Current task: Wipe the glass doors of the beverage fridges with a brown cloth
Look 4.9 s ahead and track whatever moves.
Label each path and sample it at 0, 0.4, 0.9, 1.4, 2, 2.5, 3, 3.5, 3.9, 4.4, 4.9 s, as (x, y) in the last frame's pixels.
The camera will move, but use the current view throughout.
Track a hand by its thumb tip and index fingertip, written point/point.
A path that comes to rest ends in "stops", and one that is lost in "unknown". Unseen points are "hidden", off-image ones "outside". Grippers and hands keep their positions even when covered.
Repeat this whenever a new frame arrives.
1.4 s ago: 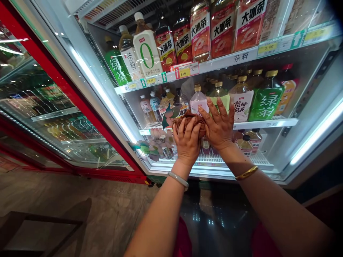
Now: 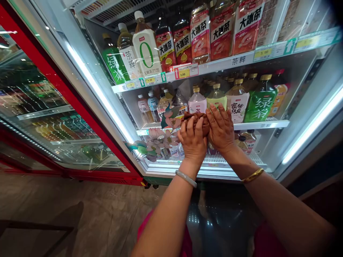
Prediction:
brown cloth: (196, 123) (192, 117) (202, 114) (200, 113) (186, 115) (182, 123) (208, 118) (221, 111) (213, 101) (213, 100) (214, 98)
left hand: (201, 131)/(198, 116) (201, 125)/(199, 112) (211, 121)/(212, 111) (207, 119)/(208, 111) (190, 119)/(189, 112) (188, 128)/(188, 120) (212, 122)/(215, 112) (226, 118)/(230, 108) (220, 113)/(227, 101) (217, 110)/(224, 96) (221, 112)/(228, 98)
right hand: (207, 124)/(203, 110) (218, 113)/(219, 95) (217, 113)/(219, 96) (217, 113)/(219, 96) (217, 114)/(218, 96) (217, 113)/(217, 97) (218, 113)/(219, 98) (230, 108)/(229, 93) (243, 101)/(247, 82) (248, 102)/(251, 82) (254, 101)/(247, 86)

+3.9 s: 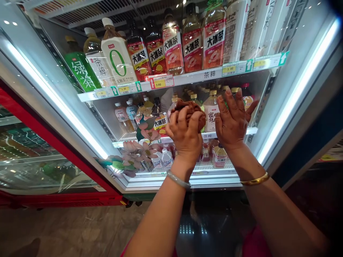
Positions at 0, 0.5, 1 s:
right hand: (216, 114)/(216, 96) (220, 115)/(219, 97) (225, 114)/(218, 100)

